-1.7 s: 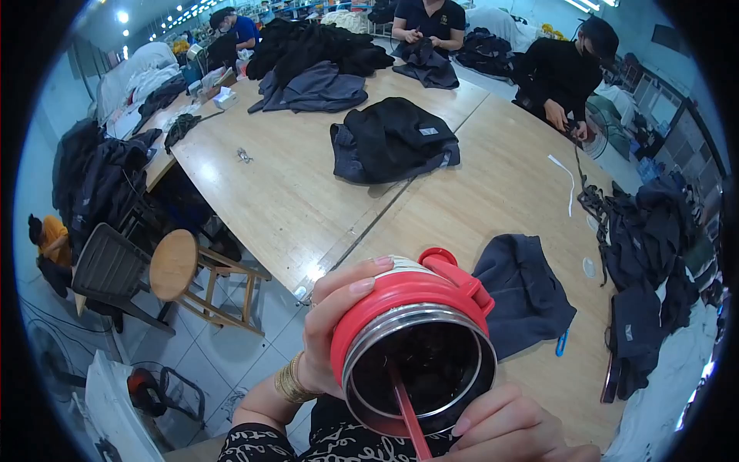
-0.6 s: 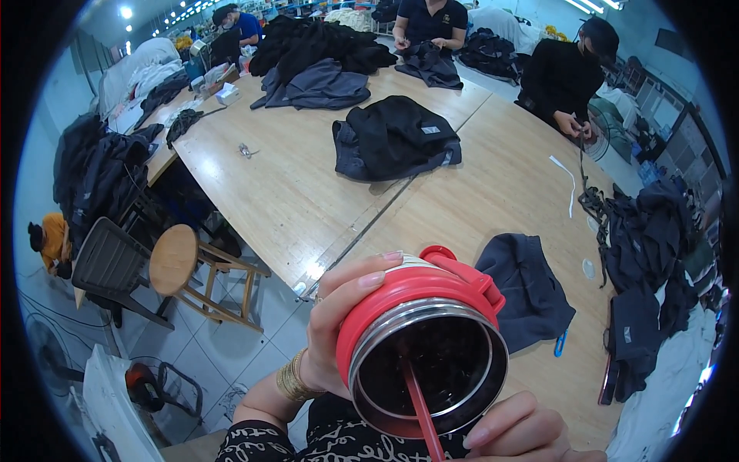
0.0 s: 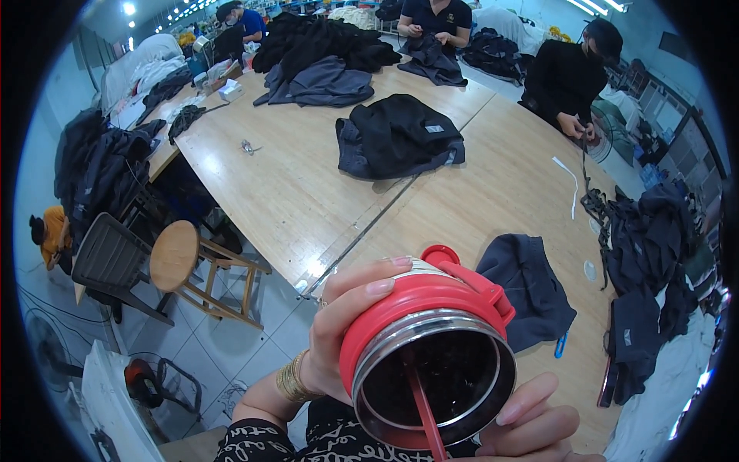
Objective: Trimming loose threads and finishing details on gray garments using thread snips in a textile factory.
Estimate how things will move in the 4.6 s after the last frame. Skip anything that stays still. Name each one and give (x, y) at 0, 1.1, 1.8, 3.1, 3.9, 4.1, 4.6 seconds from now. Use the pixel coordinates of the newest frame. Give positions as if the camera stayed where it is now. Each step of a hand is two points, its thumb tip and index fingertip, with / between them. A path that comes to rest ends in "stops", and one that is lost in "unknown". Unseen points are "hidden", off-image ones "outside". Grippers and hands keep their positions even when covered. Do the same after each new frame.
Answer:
red insulated flask: (425, 350) (426, 353) hidden (404, 338) (376, 300) (384, 296) (384, 300)
red lid with steel top: (440, 255) (440, 255) (440, 255) (440, 255) (440, 255) (432, 266) (411, 243)
red straw: (426, 413) (420, 413) (416, 406) (389, 376) (390, 319) (396, 306) (398, 310)
right hand: outside outside outside (379, 444)/(487, 458) (437, 256)/(441, 228) (432, 280)/(423, 240) (410, 255)/(433, 203)

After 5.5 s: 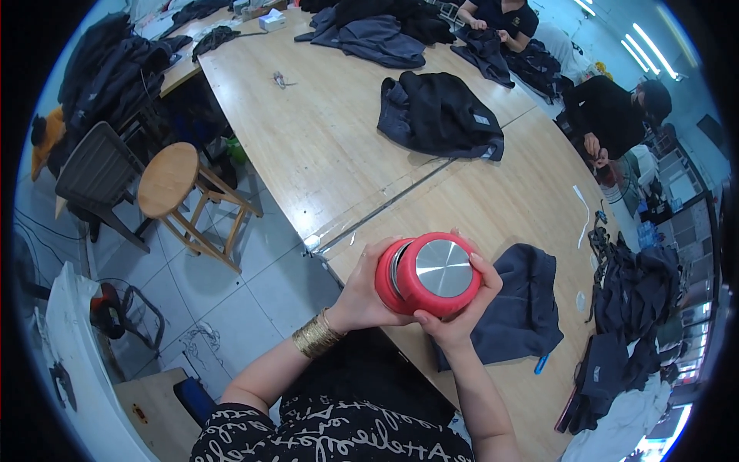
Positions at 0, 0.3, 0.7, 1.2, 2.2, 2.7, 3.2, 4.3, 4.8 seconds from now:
red insulated flask: (396, 275) (399, 276) (401, 280) (412, 279) (414, 286) (408, 285) (412, 283) (403, 284) (399, 288)
red lid with steel top: (439, 273) (429, 264) (397, 276) (402, 269) (410, 270) (411, 264) (421, 260) (393, 254) (447, 273)
left hand: (416, 315)/(397, 237) (418, 315)/(398, 234) (430, 317)/(401, 237) (441, 317)/(403, 241) (434, 326)/(415, 246) (430, 325)/(413, 245) (432, 326)/(411, 246) (425, 328)/(406, 248) (413, 324)/(393, 244)
right hand: (404, 314)/(474, 255) (416, 306)/(469, 244) (433, 311)/(431, 225) (443, 306)/(445, 236) (472, 315)/(425, 283) (442, 318)/(438, 247) (475, 308)/(434, 266) (405, 299)/(453, 246) (428, 273)/(466, 255)

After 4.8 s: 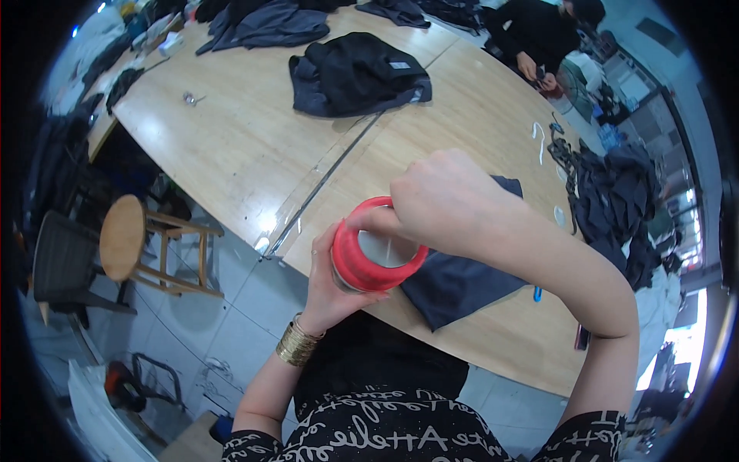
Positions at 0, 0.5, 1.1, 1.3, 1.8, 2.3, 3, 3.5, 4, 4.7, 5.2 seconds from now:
red insulated flask: (360, 263) (329, 266) (331, 271) (321, 219) (316, 230) (309, 253) (327, 255) (336, 258) (345, 263) (343, 264) (358, 252)
red lid with steel top: (383, 241) (356, 241) (345, 264) (347, 213) (353, 225) (339, 236) (356, 238) (361, 241) (362, 249) (359, 248) (355, 235)
left hand: (388, 296)/(338, 221) (352, 287)/(306, 229) (335, 282)/(296, 228) (317, 272)/(287, 222) (274, 248)/(273, 213) (351, 274)/(318, 214) (361, 285)/(310, 226) (372, 291)/(321, 226) (381, 297)/(329, 226) (382, 291)/(331, 226) (371, 291)/(347, 206)
right hand: (378, 242)/(415, 209) (330, 248)/(347, 225) (331, 250)/(327, 215) (301, 265)/(308, 217) (293, 260)/(286, 228) (324, 289)/(305, 252) (332, 267)/(331, 211) (333, 282)/(330, 228) (352, 293)/(329, 243) (345, 285)/(325, 244) (380, 195)/(361, 204)

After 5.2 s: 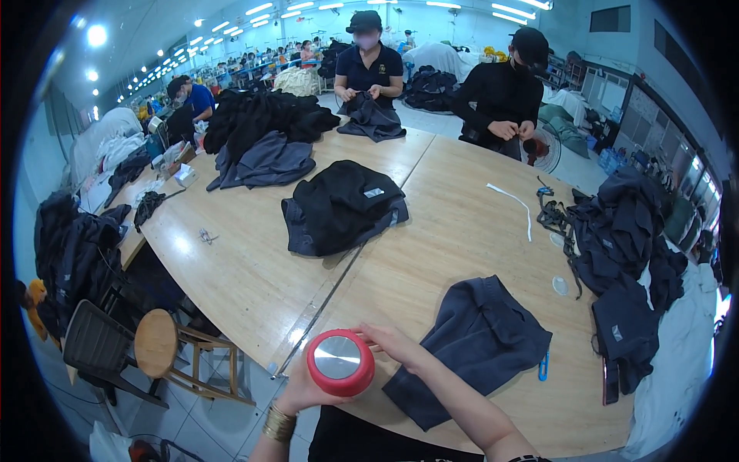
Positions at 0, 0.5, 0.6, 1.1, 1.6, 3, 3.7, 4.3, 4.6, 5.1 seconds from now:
red insulated flask: (342, 372) (337, 380) (341, 380) (331, 390) outside (263, 407) (280, 404) (278, 398) (288, 400) (291, 399)
red lid with steel top: (338, 359) (334, 365) (337, 364) (325, 383) outside (255, 406) (275, 407) (274, 404) (287, 408) (287, 402)
left hand: (355, 401)/(330, 337) (360, 402)/(323, 362) (363, 403)/(319, 362) (369, 388)/(309, 344) (316, 449)/(262, 398) (318, 421)/(281, 395) (328, 417)/(293, 396) (317, 410)/(287, 394) (314, 406)/(282, 391) (328, 430)/(314, 424)
right hand: (359, 323)/(349, 330) (352, 327)/(350, 342) (349, 323)/(344, 337) (329, 312)/(325, 303) (270, 389)/(261, 378) (292, 380)/(291, 376) (299, 386)/(299, 381) (309, 413)/(306, 390) (317, 424)/(309, 403) (332, 447)/(323, 434)

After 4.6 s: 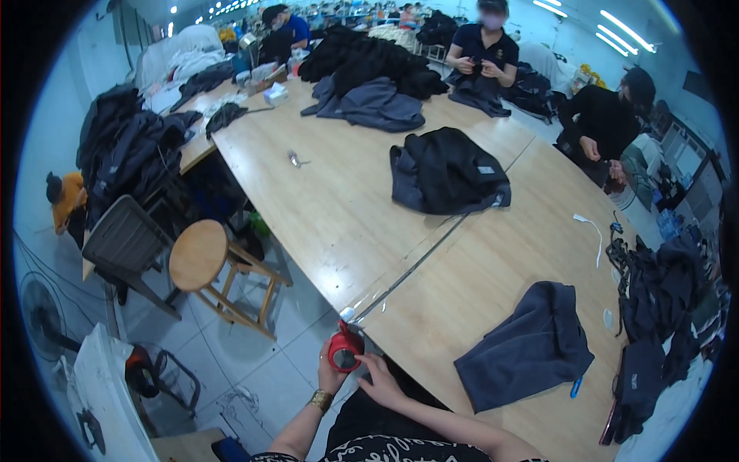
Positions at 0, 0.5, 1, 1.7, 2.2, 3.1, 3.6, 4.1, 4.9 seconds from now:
gray shorts: (531, 349) (531, 349) (531, 349) (531, 349) (531, 349) (531, 349) (540, 350) (544, 363) (531, 364)
blue thread snips: (576, 386) (576, 386) (576, 386) (576, 386) (576, 386) (576, 386) (582, 383) (590, 387) (543, 360)
left hand: (352, 358)/(326, 334) (355, 385)/(340, 375) (358, 397)/(358, 381) outside outside outside (508, 379)/(525, 360) (516, 376)/(530, 366) (519, 344)/(521, 341)
right hand: (358, 379)/(358, 356) (366, 407)/(361, 391) (381, 435)/(372, 420) unknown

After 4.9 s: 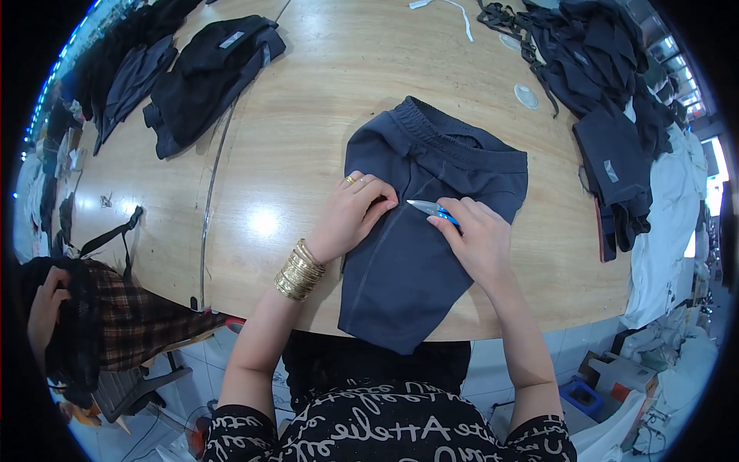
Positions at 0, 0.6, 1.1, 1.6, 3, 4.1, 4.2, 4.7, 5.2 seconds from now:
gray shorts: (425, 219) (425, 221) (422, 204) (426, 231) (416, 256) (414, 252) stops
blue thread snips: (434, 210) (426, 211) (494, 204) (480, 223) (427, 225) (397, 245) (398, 245) (408, 252) (473, 307)
left hand: (389, 204)/(388, 199) (391, 202)/(390, 199) (449, 332)/(430, 330) (404, 153)/(396, 155) (371, 225)/(371, 216) (361, 224)/(354, 222) (361, 225)/(354, 223) (339, 205)/(334, 202) (427, 187)/(414, 162)
right hand: (433, 219)/(444, 204) (427, 221)/(440, 209) (475, 213)/(482, 200) (450, 218)/(449, 211) (404, 227)/(416, 211) (390, 252)/(405, 242) (389, 252)/(405, 242) (403, 263)/(416, 246) (460, 305)/(474, 304)

